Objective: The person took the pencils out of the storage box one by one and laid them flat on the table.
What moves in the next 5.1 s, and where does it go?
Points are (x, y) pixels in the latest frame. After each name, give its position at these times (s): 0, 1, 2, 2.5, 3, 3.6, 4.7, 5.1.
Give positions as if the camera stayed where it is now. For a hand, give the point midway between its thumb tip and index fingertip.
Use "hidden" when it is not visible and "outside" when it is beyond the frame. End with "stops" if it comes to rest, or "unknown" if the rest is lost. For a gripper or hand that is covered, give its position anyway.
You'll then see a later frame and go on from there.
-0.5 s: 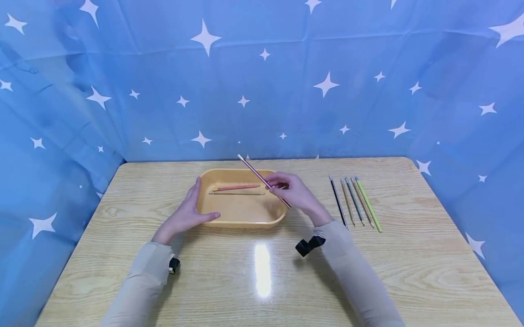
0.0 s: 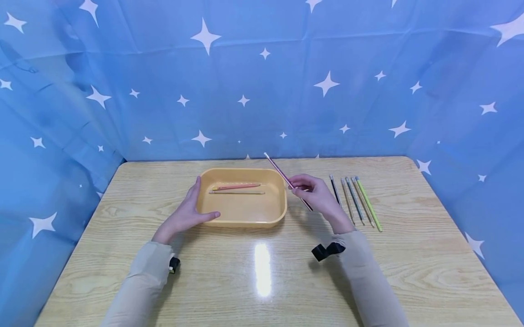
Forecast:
dark red striped pencil: (288, 182) (329, 197) (334, 201) stops
right hand: (297, 186) (335, 198) (342, 201) (340, 202) (341, 201) (324, 196) (287, 187) (266, 189)

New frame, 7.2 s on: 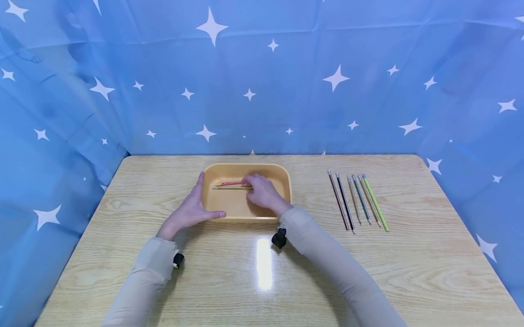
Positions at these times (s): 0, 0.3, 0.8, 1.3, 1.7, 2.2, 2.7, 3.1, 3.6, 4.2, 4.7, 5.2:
tan wooden pencil: (241, 188) (241, 191) (242, 194) (242, 196) (243, 189) (247, 186) (253, 183) (267, 179) (282, 179) (304, 183) (318, 188) (331, 192)
right hand: (251, 190) (253, 192) (253, 195) (252, 198) (252, 195) (258, 191) (265, 189) (279, 185) (296, 185) (315, 188) (328, 191) (339, 193)

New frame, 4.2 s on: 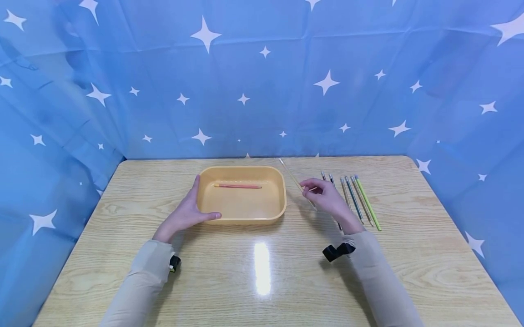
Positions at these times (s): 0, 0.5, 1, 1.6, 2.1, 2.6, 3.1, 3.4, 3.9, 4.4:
tan wooden pencil: (298, 183) (312, 188) (324, 193) stops
right hand: (309, 189) (321, 191) (332, 193) (336, 196) (336, 198) (336, 201) (337, 202) (336, 201) (336, 198) (325, 193)

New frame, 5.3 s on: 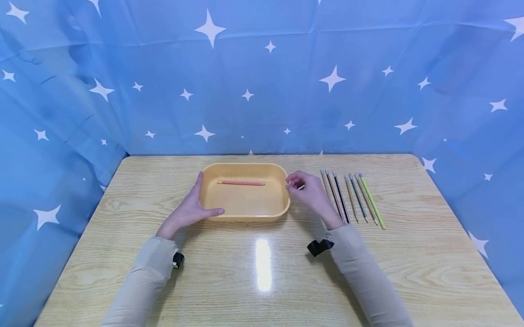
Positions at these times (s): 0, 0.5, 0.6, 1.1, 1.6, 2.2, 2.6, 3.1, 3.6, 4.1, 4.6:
right hand: (294, 184) (276, 182) (272, 184) (255, 185) (250, 183) (253, 188) (256, 188) (255, 192) (251, 193) (254, 192) (257, 190)

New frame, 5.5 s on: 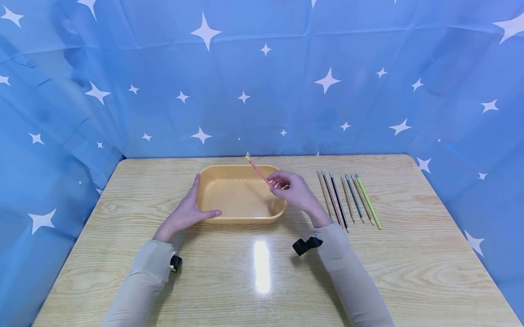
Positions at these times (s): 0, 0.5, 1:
pink pencil with yellow eraser: (262, 176) (283, 178) (303, 184)
right hand: (276, 186) (295, 186) (312, 190)

